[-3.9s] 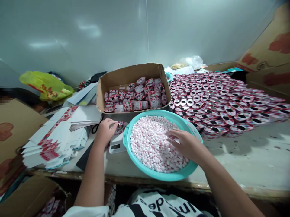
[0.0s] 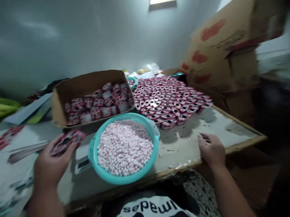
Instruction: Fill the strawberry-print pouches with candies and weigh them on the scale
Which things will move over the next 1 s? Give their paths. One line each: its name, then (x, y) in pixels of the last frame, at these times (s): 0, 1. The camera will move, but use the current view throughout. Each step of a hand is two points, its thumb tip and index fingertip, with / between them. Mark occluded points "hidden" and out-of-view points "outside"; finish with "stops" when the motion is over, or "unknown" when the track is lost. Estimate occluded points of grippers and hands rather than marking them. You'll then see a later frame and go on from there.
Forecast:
strawberry-print pouch: (63, 144) (91, 114)
left hand: (76, 141)/(65, 136) (94, 114)/(93, 108)

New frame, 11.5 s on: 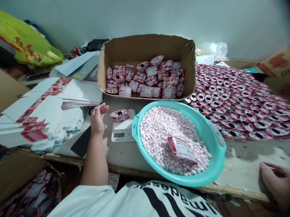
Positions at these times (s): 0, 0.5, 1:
left hand: (96, 106)/(105, 104) (119, 112)/(119, 109) (145, 128)/(145, 128)

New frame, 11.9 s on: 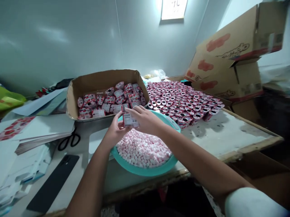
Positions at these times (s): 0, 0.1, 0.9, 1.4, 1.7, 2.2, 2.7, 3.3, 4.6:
strawberry-print pouch: (130, 118) (130, 121) (125, 124) (126, 126) (127, 127) (128, 128) (127, 129) (130, 130) (132, 131)
left hand: (133, 126)/(122, 113) (134, 127)/(122, 113) (125, 129)/(122, 121) (127, 133)/(121, 128) (127, 134)/(126, 120) (127, 133)/(131, 123) (133, 132)/(131, 130) (133, 135)/(131, 127) (133, 137)/(133, 130)
right hand: (135, 127)/(124, 111) (135, 128)/(124, 112) (139, 121)/(135, 115) (149, 157)/(133, 132) (149, 153)/(143, 139) (137, 127)/(136, 123) (130, 123)/(131, 121) (123, 109)/(127, 110) (126, 103)/(127, 105)

